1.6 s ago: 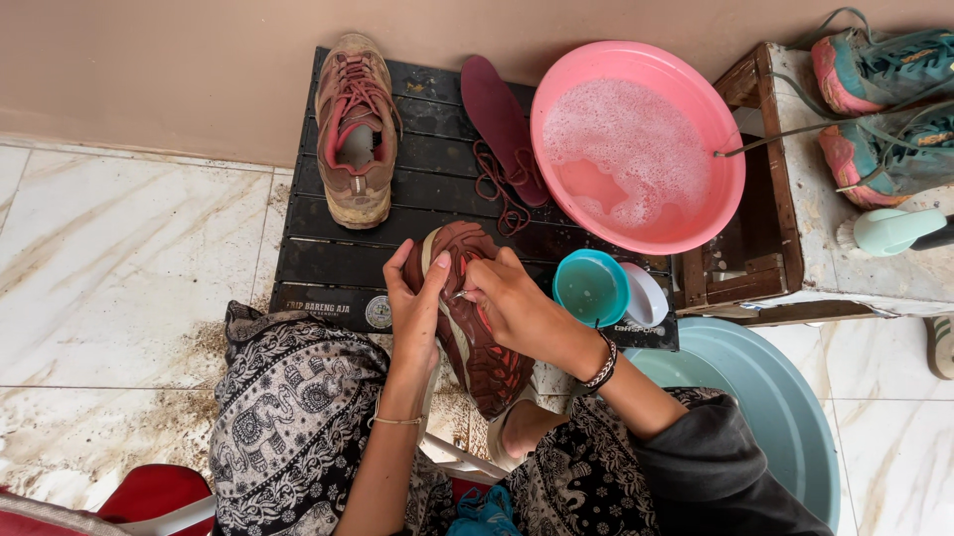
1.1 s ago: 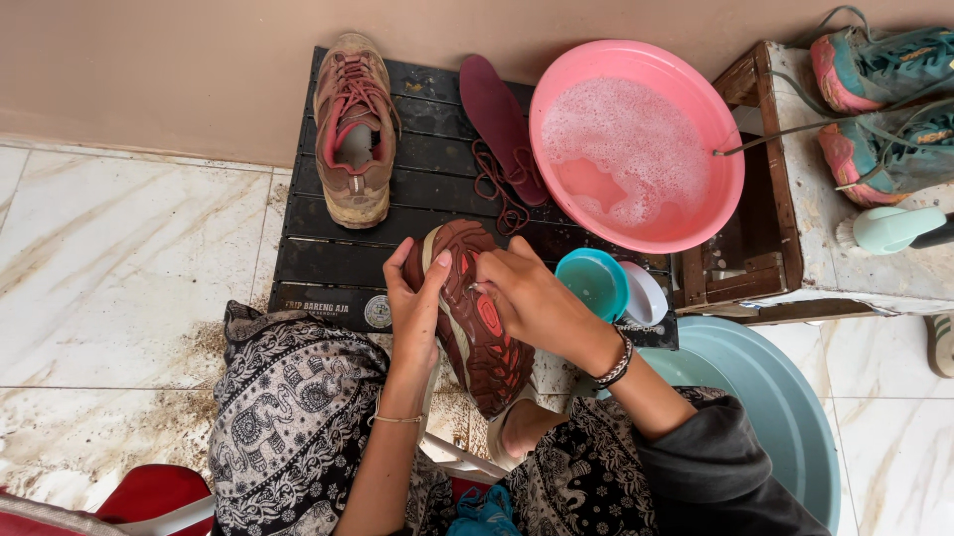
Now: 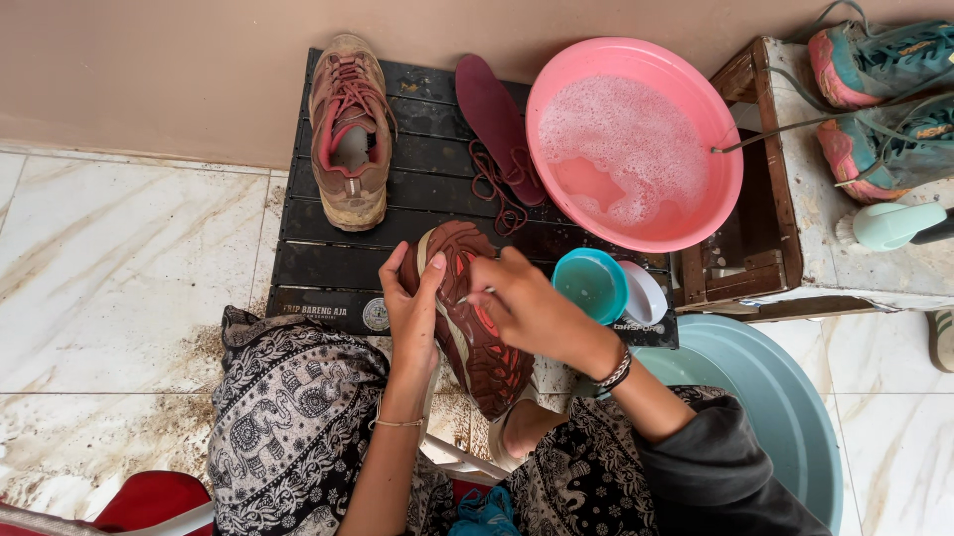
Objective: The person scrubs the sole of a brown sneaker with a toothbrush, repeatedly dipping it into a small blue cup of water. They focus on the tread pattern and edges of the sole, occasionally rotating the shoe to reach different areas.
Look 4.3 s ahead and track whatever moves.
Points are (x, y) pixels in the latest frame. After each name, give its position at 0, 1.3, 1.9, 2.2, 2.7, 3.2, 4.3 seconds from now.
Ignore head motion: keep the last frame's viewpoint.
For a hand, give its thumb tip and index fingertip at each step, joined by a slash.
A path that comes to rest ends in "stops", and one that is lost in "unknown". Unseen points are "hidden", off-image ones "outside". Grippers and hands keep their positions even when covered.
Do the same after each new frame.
thin metal cleaning tool: (465, 298) (468, 291) (463, 305) (483, 296) (520, 280) (498, 278) (472, 266)
left hand: (442, 255)/(407, 244) (435, 255)/(406, 241) (428, 253)/(402, 241) (427, 253)/(401, 242) (421, 255)/(400, 243) (406, 252)/(394, 247) (456, 260)/(418, 255)
right hand: (478, 297)/(477, 304) (470, 296)/(484, 305) (475, 307)/(469, 310) (485, 332)/(462, 317) (515, 285)/(517, 284) (477, 289)/(484, 263) (495, 275)/(483, 278)

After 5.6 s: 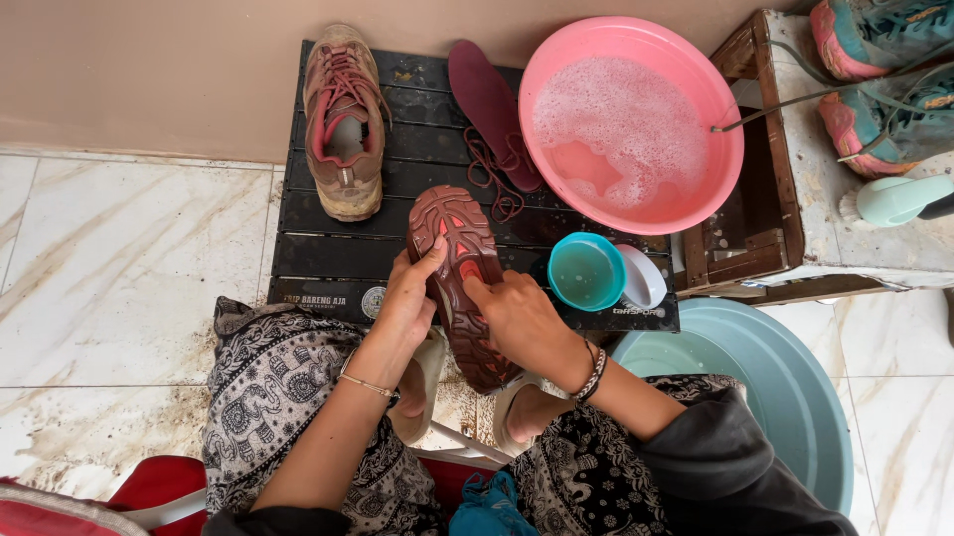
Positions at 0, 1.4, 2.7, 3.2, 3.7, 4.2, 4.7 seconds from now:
thin metal cleaning tool: hidden (477, 274) (507, 270) (508, 280) (510, 291) (505, 288) (495, 288)
left hand: (449, 225)/(426, 234) (452, 228)/(429, 233) (439, 233)/(405, 245) (455, 229)/(410, 239) stops
right hand: (500, 304)/(475, 290) (487, 282)/(480, 275) (523, 270)/(518, 270) (520, 303)/(492, 294) (523, 286)/(515, 287) (507, 280)/(516, 292) (495, 277)/(505, 292)

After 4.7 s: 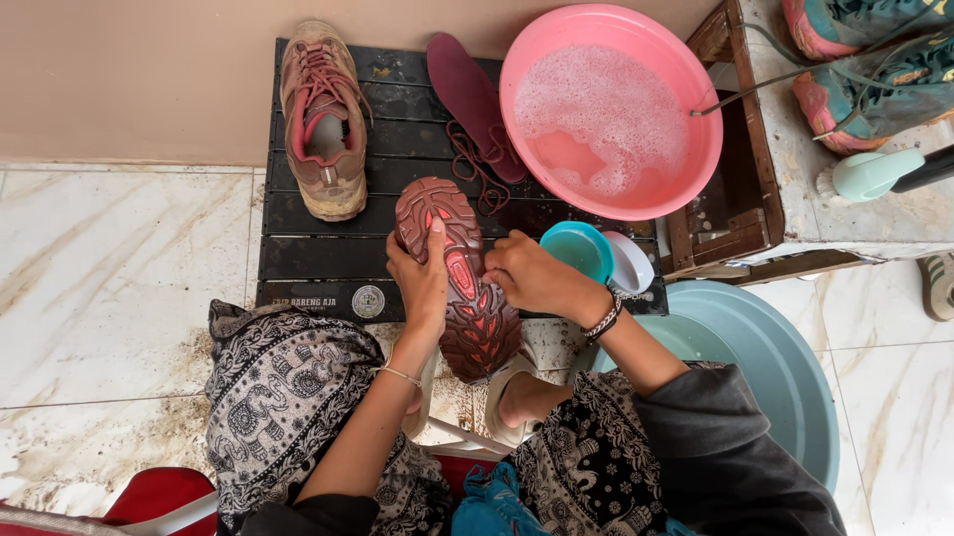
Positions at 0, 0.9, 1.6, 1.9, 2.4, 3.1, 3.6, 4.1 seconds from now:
thin metal cleaning tool: (484, 280) hidden (474, 293) (477, 296) (481, 300) (463, 292) (466, 298) (468, 304)
right hand: (484, 269)/(495, 283) (492, 268)/(499, 278) (477, 285)/(484, 296) (489, 268)/(500, 281) (492, 290)/(505, 306) (469, 284)/(479, 296) (481, 297)/(489, 309) (482, 299)/(466, 296)

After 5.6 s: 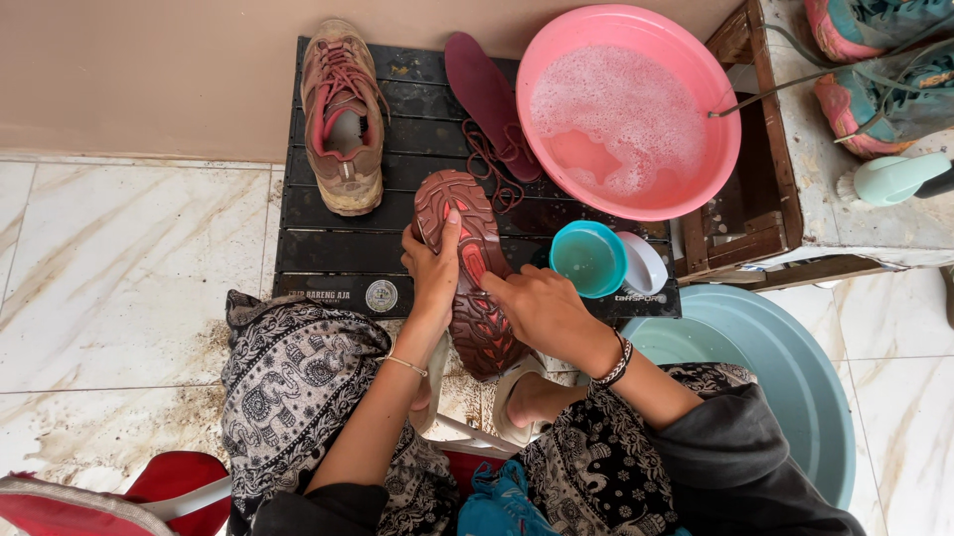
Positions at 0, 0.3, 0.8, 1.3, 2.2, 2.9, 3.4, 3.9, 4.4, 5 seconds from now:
thin metal cleaning tool: (480, 293) (482, 294) (485, 294) (488, 295) (493, 310) (496, 310) (497, 310) hidden hidden hidden
right hand: (505, 292)/(472, 272) (501, 296)/(470, 283) (505, 301)/(487, 299) (496, 298)/(485, 294) (510, 312)/(483, 299) (518, 329)/(480, 305) (509, 311)/(508, 318) (499, 321)/(502, 319) (510, 334)/(502, 325) (500, 324)/(491, 322)

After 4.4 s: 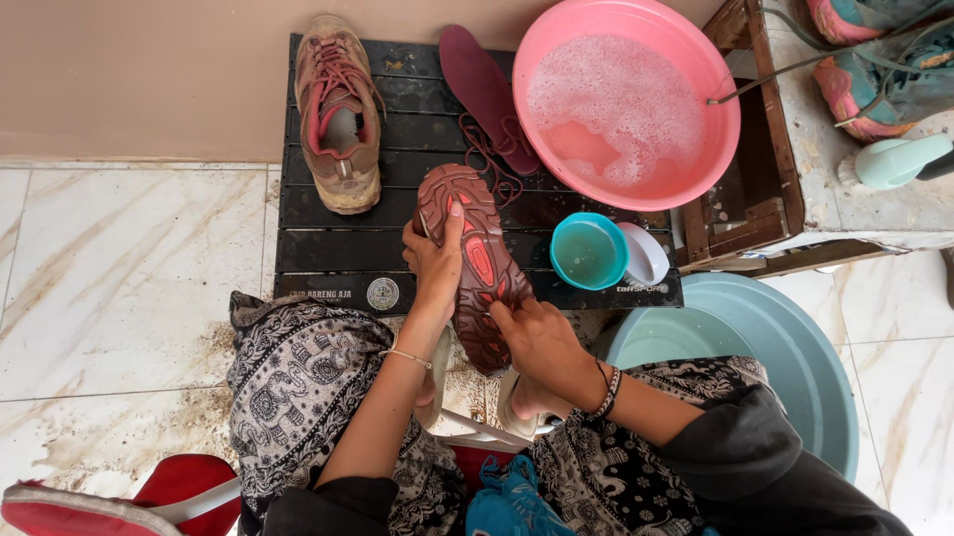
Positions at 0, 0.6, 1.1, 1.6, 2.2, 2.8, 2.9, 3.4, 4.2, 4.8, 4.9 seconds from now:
thin metal cleaning tool: hidden hidden hidden hidden (482, 308) hidden hidden hidden (520, 270) stops
right hand: (512, 328)/(503, 318) (501, 318)/(493, 316) (495, 320)/(485, 319) (477, 313)/(469, 311) (502, 316)/(498, 311) (496, 320)/(488, 315) (493, 319)/(485, 316) (483, 308)/(476, 311) (538, 269)/(536, 274) (527, 291)/(517, 289) (526, 294)/(514, 291)

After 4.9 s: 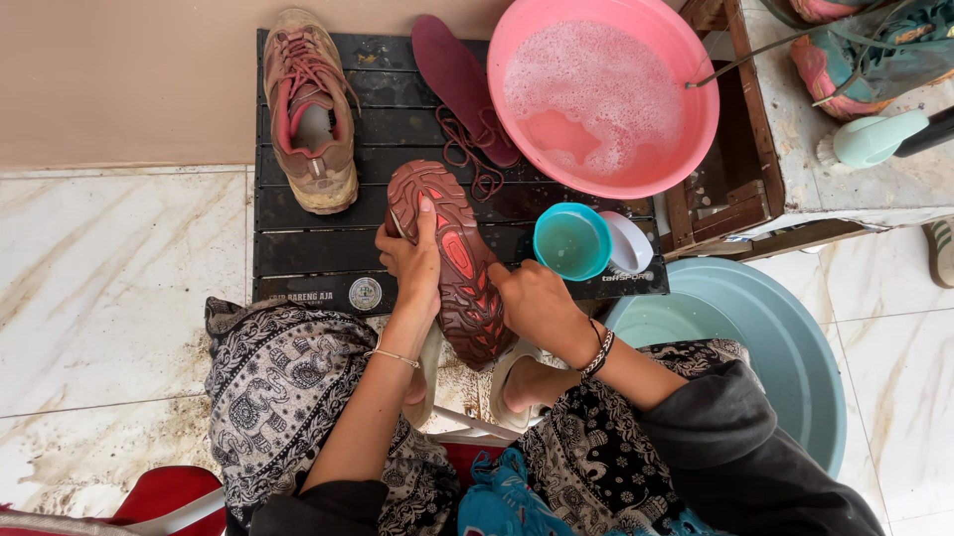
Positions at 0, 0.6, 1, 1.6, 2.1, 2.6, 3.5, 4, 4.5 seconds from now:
thin metal cleaning tool: (503, 268) (503, 271) (491, 272) (493, 284) (504, 272) (497, 279) (494, 272) (484, 292) (503, 270)
right hand: (511, 288)/(500, 284) (520, 271)/(510, 280) (509, 276)/(505, 287) (508, 282)/(501, 291) (515, 276)/(507, 277) (508, 289)/(504, 285) (506, 279)/(499, 274) (508, 301)/(487, 280) (516, 268)/(515, 274)

